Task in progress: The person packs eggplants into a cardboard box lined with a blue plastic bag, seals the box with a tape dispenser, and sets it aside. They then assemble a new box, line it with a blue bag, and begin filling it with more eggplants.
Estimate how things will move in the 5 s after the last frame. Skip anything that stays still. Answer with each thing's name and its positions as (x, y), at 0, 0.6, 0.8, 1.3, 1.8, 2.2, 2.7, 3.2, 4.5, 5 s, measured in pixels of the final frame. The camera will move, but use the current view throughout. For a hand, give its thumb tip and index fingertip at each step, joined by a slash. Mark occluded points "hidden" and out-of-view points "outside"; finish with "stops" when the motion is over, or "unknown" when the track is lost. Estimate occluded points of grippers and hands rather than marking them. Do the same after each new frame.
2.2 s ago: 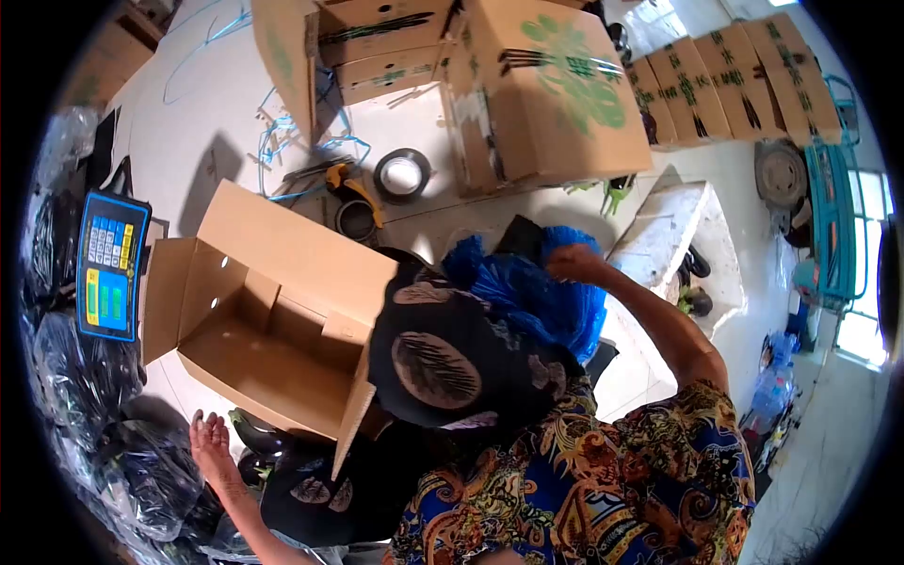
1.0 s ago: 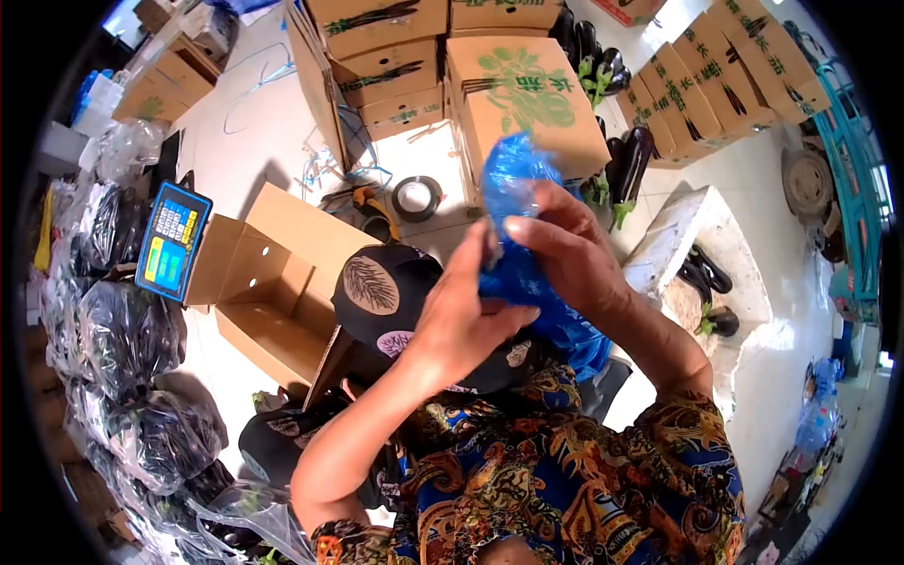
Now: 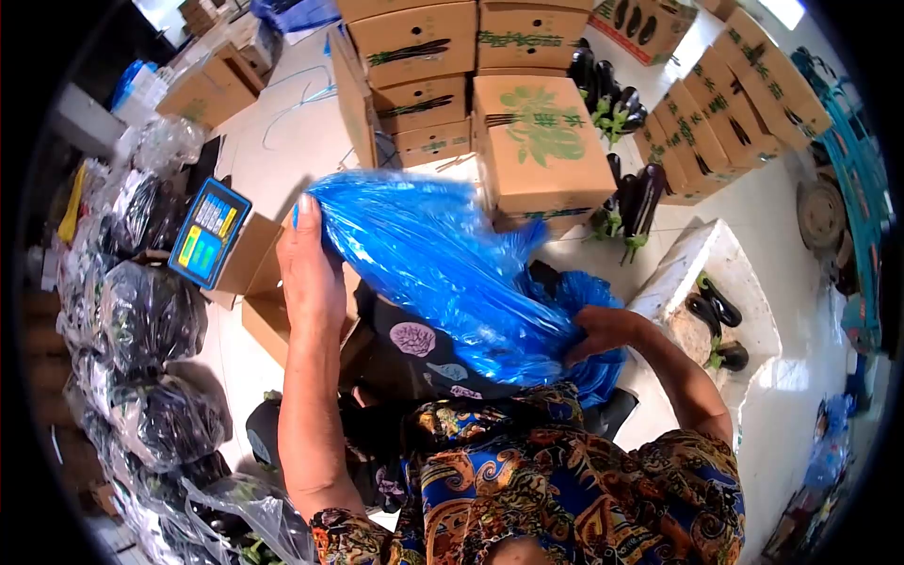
blue plastic liner bag: (431, 266) (320, 227) (320, 261) (293, 318) (323, 342) (303, 301) (291, 292) (308, 334) (301, 251) (306, 259)
bundle of blue plastic bags: (590, 336) (557, 294) (569, 305) (592, 319) (590, 332) (556, 341) stops
left hand: (295, 199)/(331, 194) (186, 267)/(198, 258) (191, 297)/(197, 293) (209, 361)/(214, 357) (228, 357)/(229, 355) (219, 312)/(230, 309) (218, 330)/(230, 319) (234, 331)/(245, 329) (262, 272)/(250, 257) (318, 246)/(316, 245)
right hand: (570, 363)/(571, 345) (595, 333)/(598, 327) (590, 369)/(592, 364) (553, 357)/(555, 355) (572, 385)/(574, 386) (463, 343)/(465, 341) (307, 248)/(290, 221) (327, 302)/(325, 298) (312, 210)/(319, 209) (293, 231)/(299, 233)

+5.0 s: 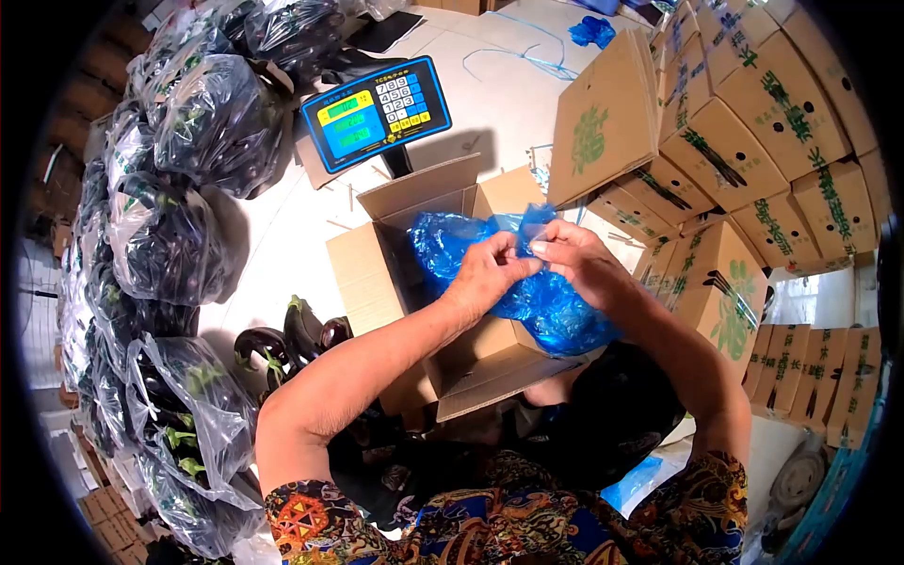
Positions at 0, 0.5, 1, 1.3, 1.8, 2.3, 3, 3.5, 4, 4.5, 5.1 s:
blue plastic liner bag: (516, 275) (497, 254) (435, 271) (445, 280) (433, 234) (446, 237) (437, 217) (454, 267) (462, 294) (456, 309) (473, 296)
left hand: (534, 271)/(524, 260) (397, 190)/(405, 187) (340, 280)/(336, 279) (348, 278)/(347, 271) (296, 200)/(300, 207) (352, 237)/(352, 243) (398, 267)/(404, 243) (421, 373)/(434, 321) (402, 326)/(427, 303) (332, 407)/(342, 400) (334, 277)/(342, 276)
right hand: (541, 247)/(537, 249) (542, 215)/(536, 213) (555, 177)/(556, 180) (545, 151)/(538, 154) (521, 145)/(521, 163) (528, 167)/(543, 178) (499, 245)/(498, 214) (539, 322)/(541, 316) (547, 421)/(542, 420) (552, 428)/(548, 424) (561, 395)/(560, 377)

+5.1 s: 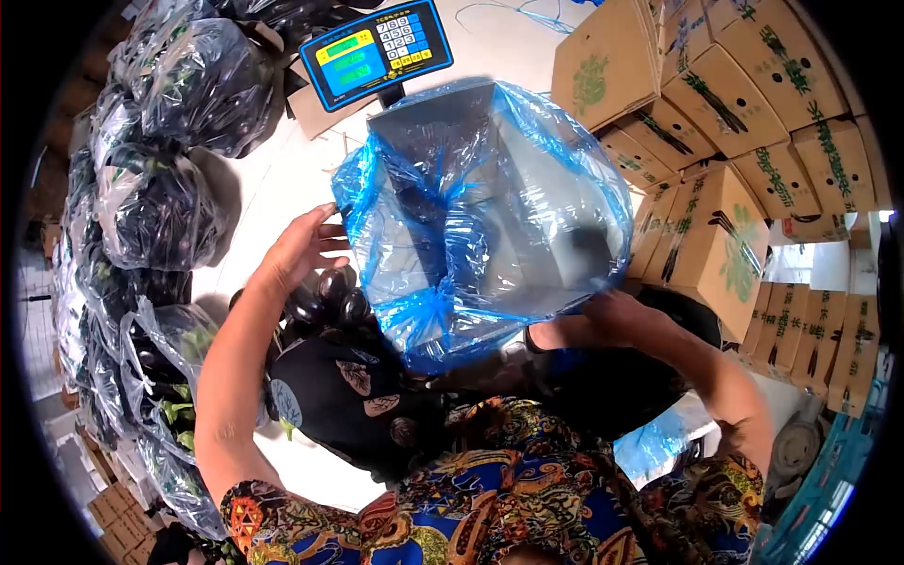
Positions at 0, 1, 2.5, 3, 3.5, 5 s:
blue plastic liner bag: (480, 226) (457, 232) (479, 243) (519, 211) (511, 196) (456, 227)
open cardboard box: (480, 233) (460, 239) (472, 252) (462, 234) stops
long slender eggplant: hidden (269, 357) (269, 357) (269, 357) (266, 353) (274, 295)
thick dark purple eggplant: hidden hidden hidden (322, 410) (322, 410) (335, 448)
left hand: (336, 207)/(342, 211) (366, 230)/(365, 224) (353, 201)/(354, 186) (293, 404)/(277, 399) (298, 381)/(267, 373) (323, 455)/(342, 432)
right hand: (576, 327)/(573, 310) (523, 250)/(531, 207) (503, 293)/(496, 292) (538, 267)/(534, 262) (537, 255)/(533, 248) (457, 277)/(457, 260)

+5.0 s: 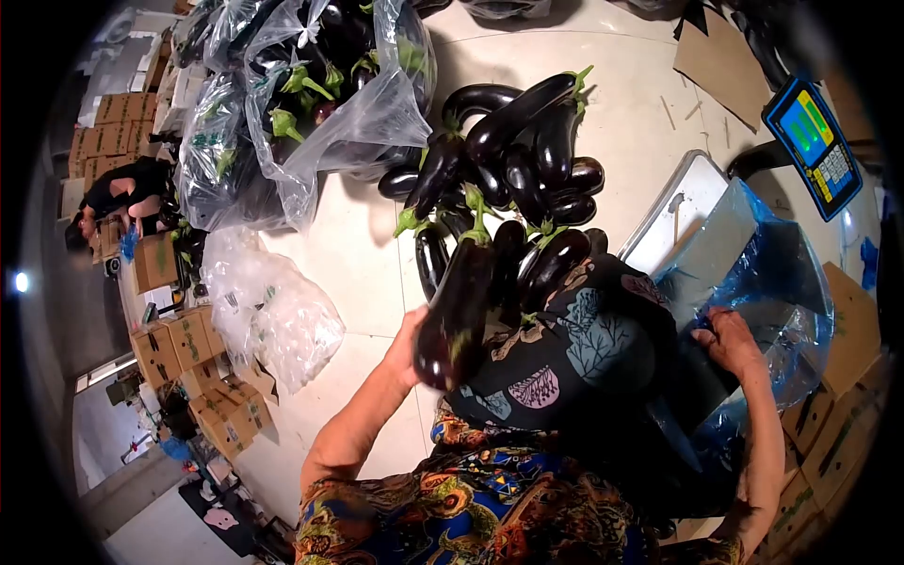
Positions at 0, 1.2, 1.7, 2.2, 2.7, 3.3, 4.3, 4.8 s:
thick dark purple eggplant: (455, 311) (769, 369) hidden hidden hidden (676, 338) stops
large glossy scarred eggplant: (431, 261) (431, 261) (431, 261) (443, 278) (411, 313) (634, 265) (792, 363) (820, 373)
left hand: (431, 301)/(468, 297) (717, 214)/(723, 189) (514, 232)/(513, 221) (437, 278)/(409, 269) (392, 304)/(424, 300) (621, 231)/(650, 206) (825, 296)/(801, 301) (835, 375)/(840, 322)
right hand: (699, 333)/(706, 320) (774, 397)/(773, 353) (707, 306)/(706, 282) (672, 318)/(689, 302) (693, 325)/(706, 314) (753, 346)/(751, 308) (818, 353)/(804, 341) (812, 408)/(801, 349)

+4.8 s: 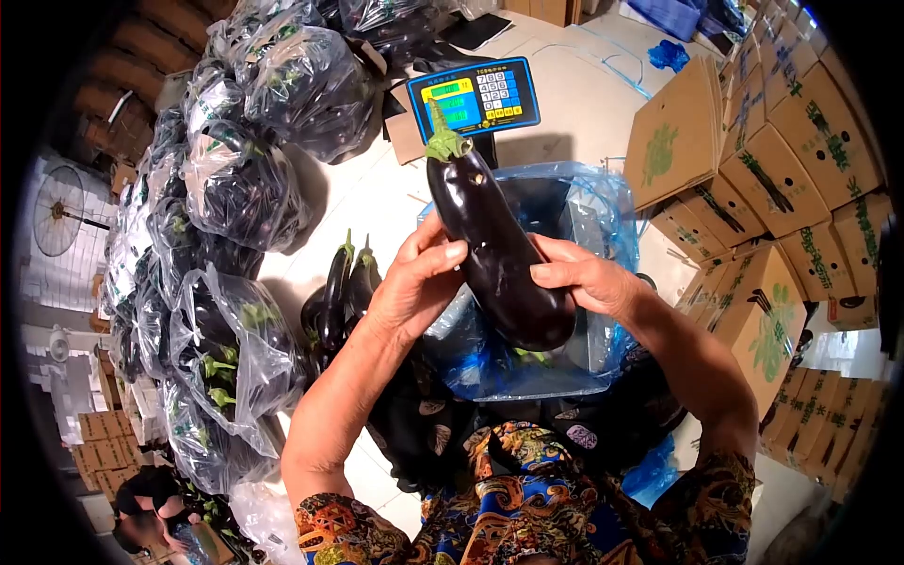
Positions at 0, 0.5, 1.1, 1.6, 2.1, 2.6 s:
large glossy scarred eggplant: (497, 247) (499, 237) (538, 297) (569, 313) (601, 253) (566, 284)
left hand: (463, 245)/(478, 203) (477, 249)/(470, 188) (551, 266)/(521, 247) (587, 271)/(582, 249) (538, 306)/(564, 246) (555, 308)/(576, 294)
right hand: (530, 266)/(495, 252) (521, 293)/(499, 244) (557, 223)/(560, 198) (554, 241)/(555, 215) (638, 164)/(626, 165) (593, 196)/(592, 194)

